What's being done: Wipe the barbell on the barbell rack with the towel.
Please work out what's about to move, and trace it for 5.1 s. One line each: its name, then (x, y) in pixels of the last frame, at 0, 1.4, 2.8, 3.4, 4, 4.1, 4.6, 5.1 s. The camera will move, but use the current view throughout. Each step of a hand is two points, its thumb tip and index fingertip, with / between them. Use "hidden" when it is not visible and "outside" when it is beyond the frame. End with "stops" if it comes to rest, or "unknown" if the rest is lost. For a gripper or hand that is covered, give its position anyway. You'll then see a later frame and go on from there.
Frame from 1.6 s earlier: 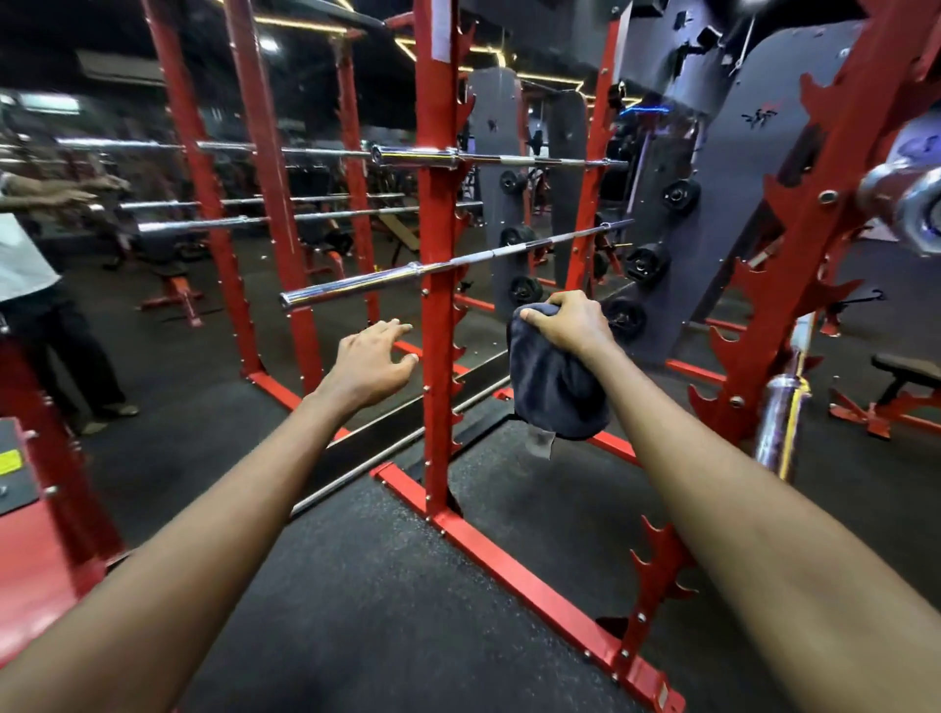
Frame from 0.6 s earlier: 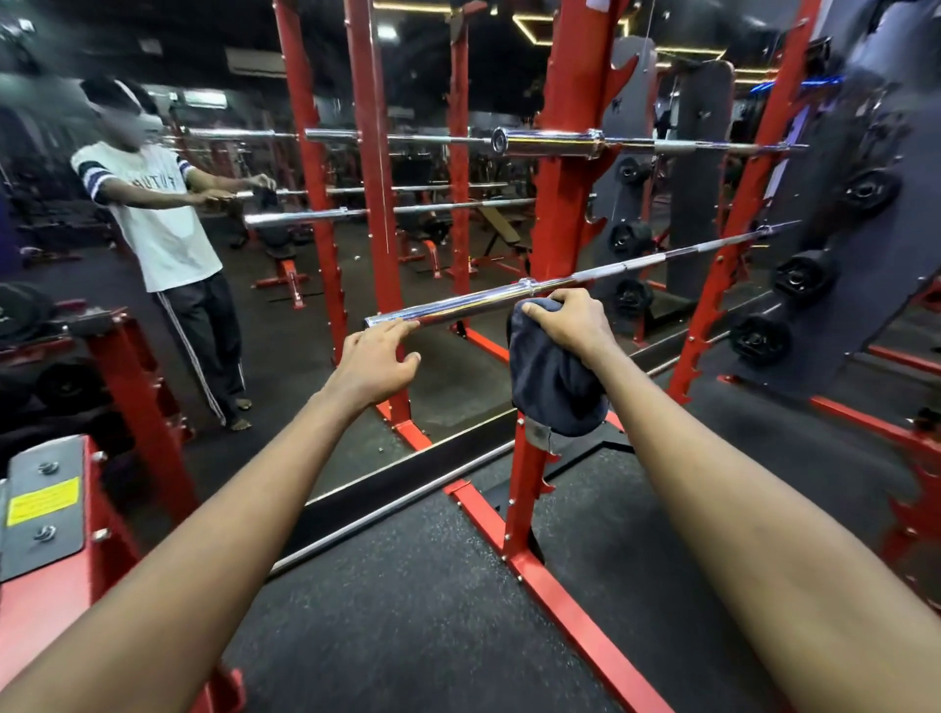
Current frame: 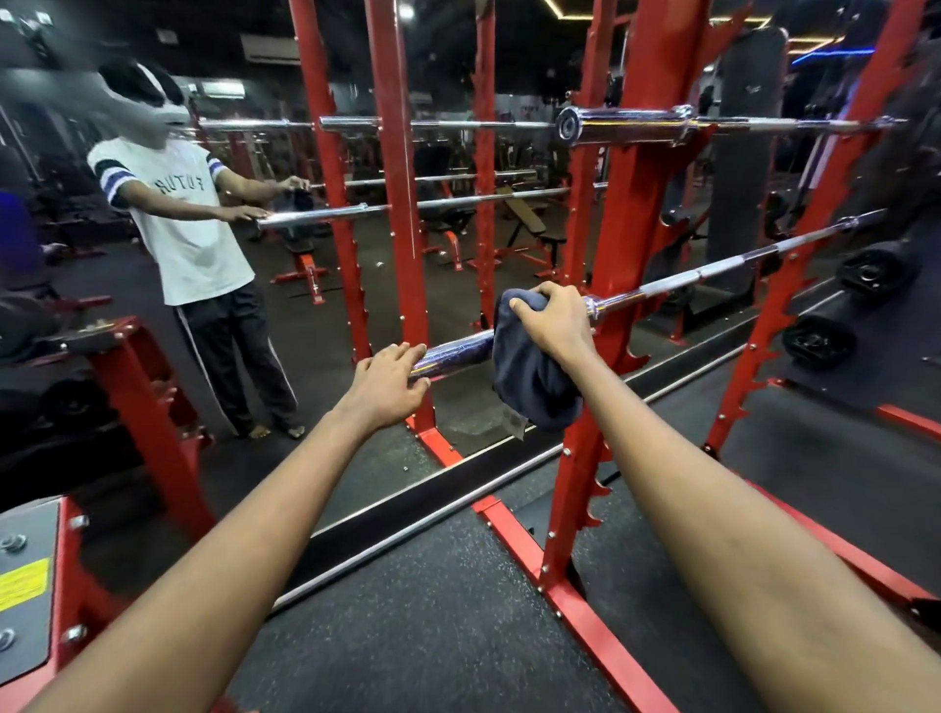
dark blue towel: (531, 365) (471, 363) (425, 376) (424, 397) (422, 432) (433, 415) (435, 376) (470, 363)
left hand: (425, 377)/(422, 343) (404, 364)/(410, 336) (371, 353)/(399, 350) (394, 366)/(400, 346) (393, 366)/(396, 339) (391, 366)/(396, 338) (380, 354)/(391, 339) (399, 372)/(397, 348)
right hand: (512, 301)/(521, 307) (468, 338)/(476, 318) (421, 374)/(452, 358) (451, 377)/(421, 365) (453, 381)/(463, 384) (450, 380)/(465, 377) (420, 339)/(428, 335) (437, 324)/(452, 305)

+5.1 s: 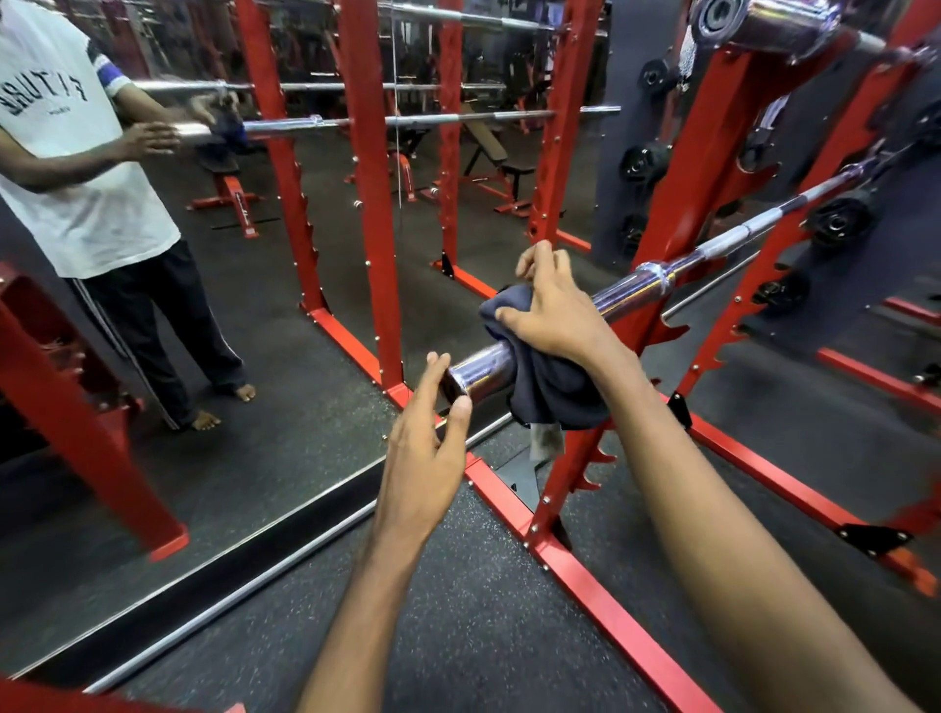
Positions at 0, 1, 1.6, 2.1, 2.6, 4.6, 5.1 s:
dark blue towel: (544, 368) (540, 351) (578, 335) (592, 325) (598, 326) hidden hidden
left hand: (463, 394)/(449, 352) (497, 364)/(484, 339) (547, 349)/(518, 308) (542, 347)/(521, 317) (542, 343)/(519, 318) (599, 303)/(584, 301) (607, 303)/(580, 290)
right hand: (496, 312)/(515, 284) (532, 336)/(534, 301) (574, 311)/(575, 280) (588, 305)/(590, 280) (586, 303)/(585, 278) unknown

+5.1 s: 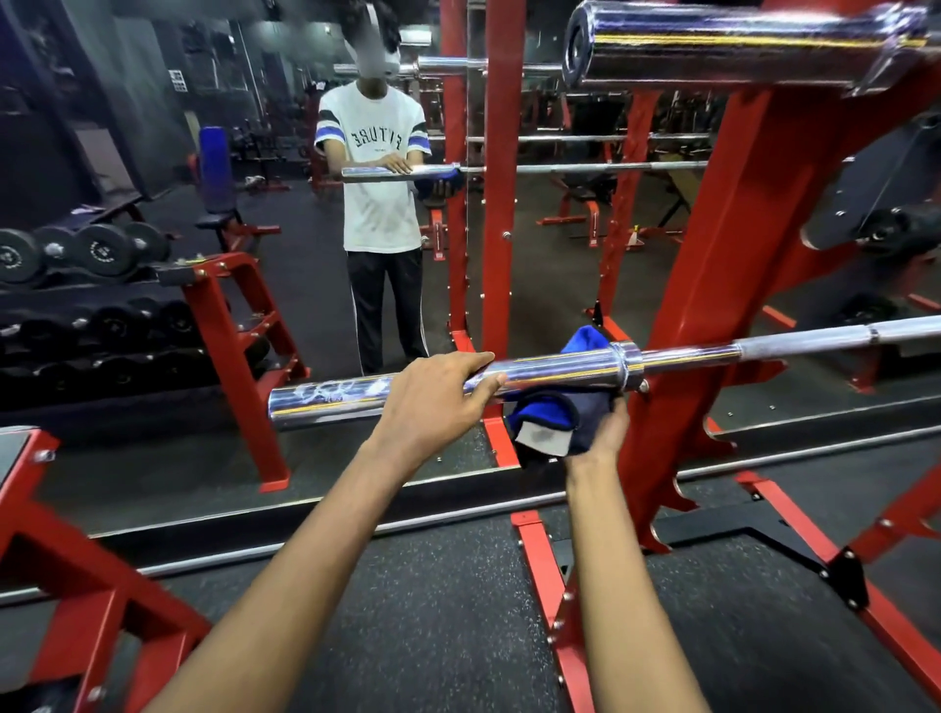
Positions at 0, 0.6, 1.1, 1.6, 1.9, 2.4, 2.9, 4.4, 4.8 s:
dark blue towel: hidden (609, 451) (672, 381) (651, 387) (684, 385) (695, 383) (697, 400) (834, 353) (865, 349)
left hand: (497, 373)/(490, 353) (539, 377)/(553, 344) (618, 359)/(610, 337) (640, 354)/(614, 355) (643, 356)/(626, 349) (643, 345)/(629, 352) (651, 368)/(655, 340) (792, 378)/(762, 336) (790, 370)/(767, 329)

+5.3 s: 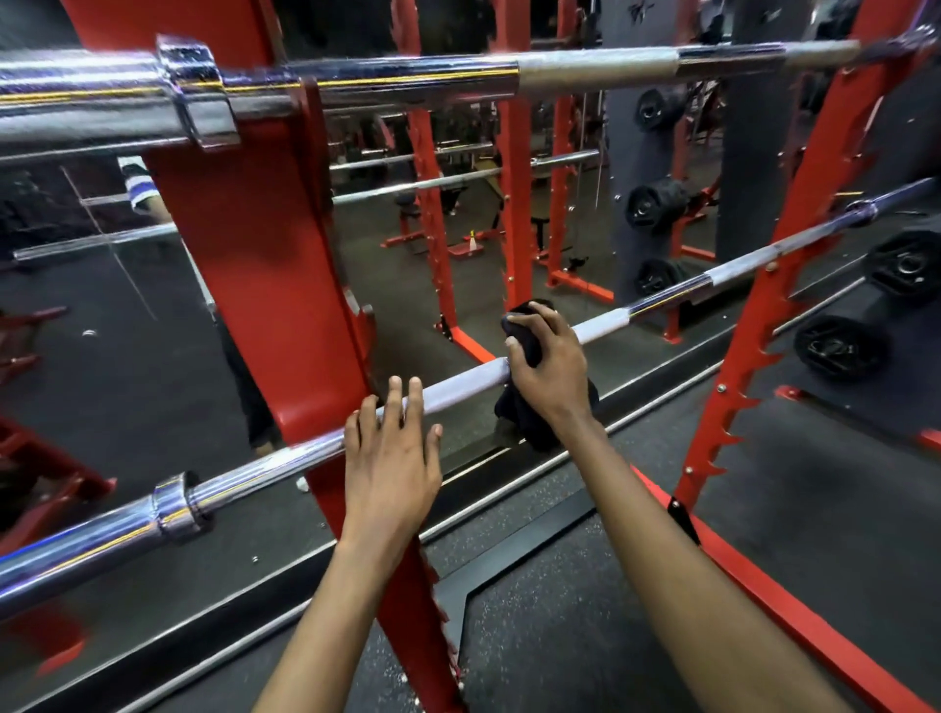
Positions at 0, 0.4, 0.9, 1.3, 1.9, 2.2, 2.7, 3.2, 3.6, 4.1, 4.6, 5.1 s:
dark blue towel: (535, 375) (536, 381) (522, 379) (519, 374) (552, 363) (577, 351) (599, 335) (636, 320) (625, 340) (673, 318) (642, 300) (662, 308)
left hand: (428, 429)/(407, 385) (458, 413)/(443, 370) (459, 408)/(452, 367) (462, 412)/(455, 366) (489, 380)/(470, 357) (488, 387)/(471, 364) (507, 377)/(477, 367) (578, 339)/(575, 310) (582, 335)/(575, 313) (582, 336)/(566, 322) (611, 317)/(579, 328) (628, 318)/(615, 306)
right hand: (513, 339)/(511, 318) (502, 334)/(519, 316) (526, 362)/(530, 321) (507, 358)/(513, 323) (548, 342)/(543, 312) (561, 332)/(563, 306) (591, 320)/(602, 291) (635, 316)/(664, 302) (644, 333)/(633, 329) (673, 317)/(701, 301) (643, 322)/(641, 282) (646, 299)/(644, 277)

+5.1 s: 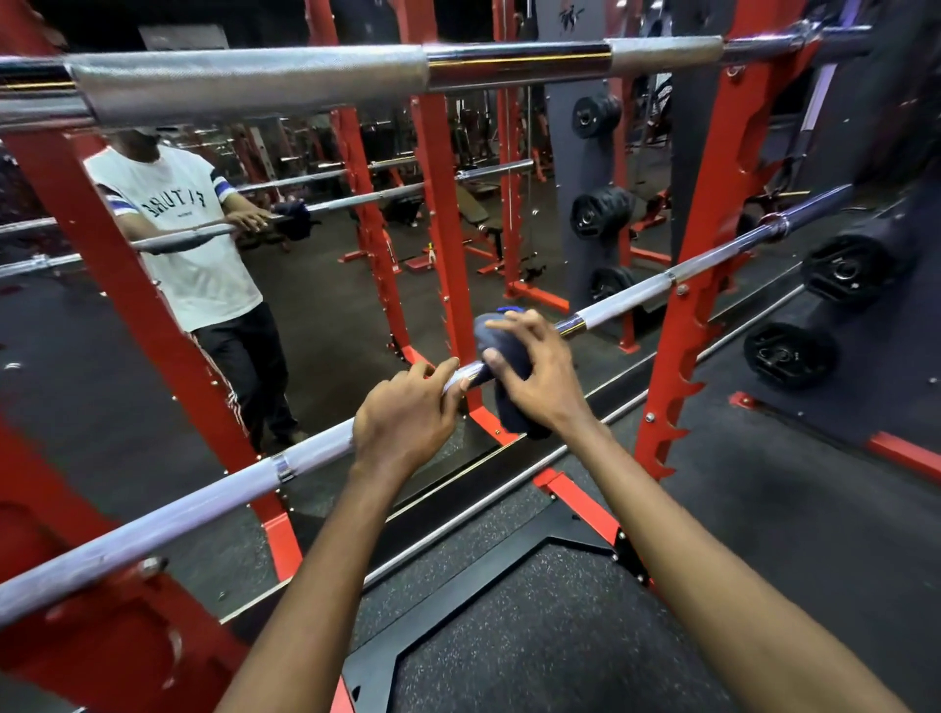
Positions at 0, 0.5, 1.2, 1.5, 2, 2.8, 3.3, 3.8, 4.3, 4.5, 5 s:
dark blue towel: (510, 365) (532, 356) (554, 357) (565, 357) (562, 355) (613, 315) (628, 307) (639, 308) (629, 327) (625, 317) (646, 305)
left hand: (461, 382)/(455, 363) (461, 376)/(456, 358) (489, 365)/(481, 346) (513, 349)/(497, 322) (528, 341)/(501, 319) (546, 331)/(519, 345) (599, 314)/(572, 315) (597, 299)/(569, 325) (598, 301)/(582, 306) (606, 299)/(580, 289) (627, 296)/(621, 281)
right hand: (489, 355)/(489, 326) (518, 335)/(530, 312) (558, 344)/(587, 332) (597, 344)/(590, 341) (604, 334)/(583, 349) (591, 299)/(592, 280) (622, 292)/(631, 275) (634, 301)/(656, 285) (663, 309)/(619, 317) (661, 312)/(642, 305) (642, 289)/(655, 273)

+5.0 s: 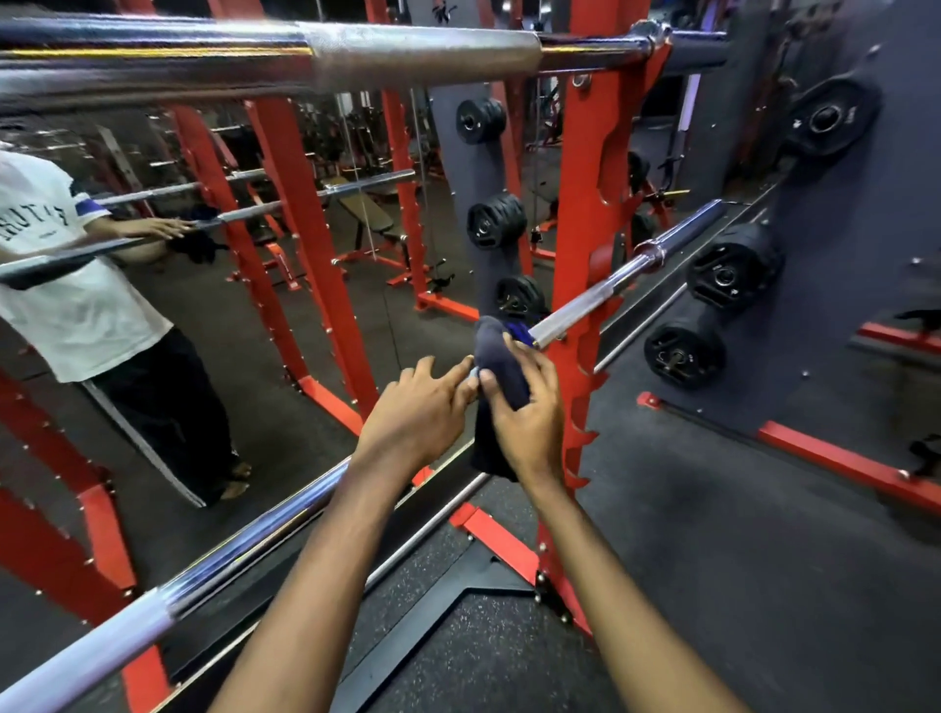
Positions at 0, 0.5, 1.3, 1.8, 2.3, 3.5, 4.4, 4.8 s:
dark blue towel: (498, 388) (529, 361) (571, 337) (559, 345) (579, 308) (618, 299) (631, 282) (638, 278)
left hand: (471, 381)/(468, 354) (500, 367)/(490, 346) (529, 346)/(517, 317) (534, 339)/(526, 312) (547, 329)/(534, 309) (593, 306)/(592, 276) (591, 312)/(596, 280) (624, 300)/(615, 279)
right hand: (490, 370)/(507, 343) (516, 342)/(529, 322) (596, 306)/(593, 316) (590, 337)/(541, 321) (574, 292)/(587, 276) (613, 283)/(618, 272) (632, 276)/(635, 253) (643, 270)/(648, 244)

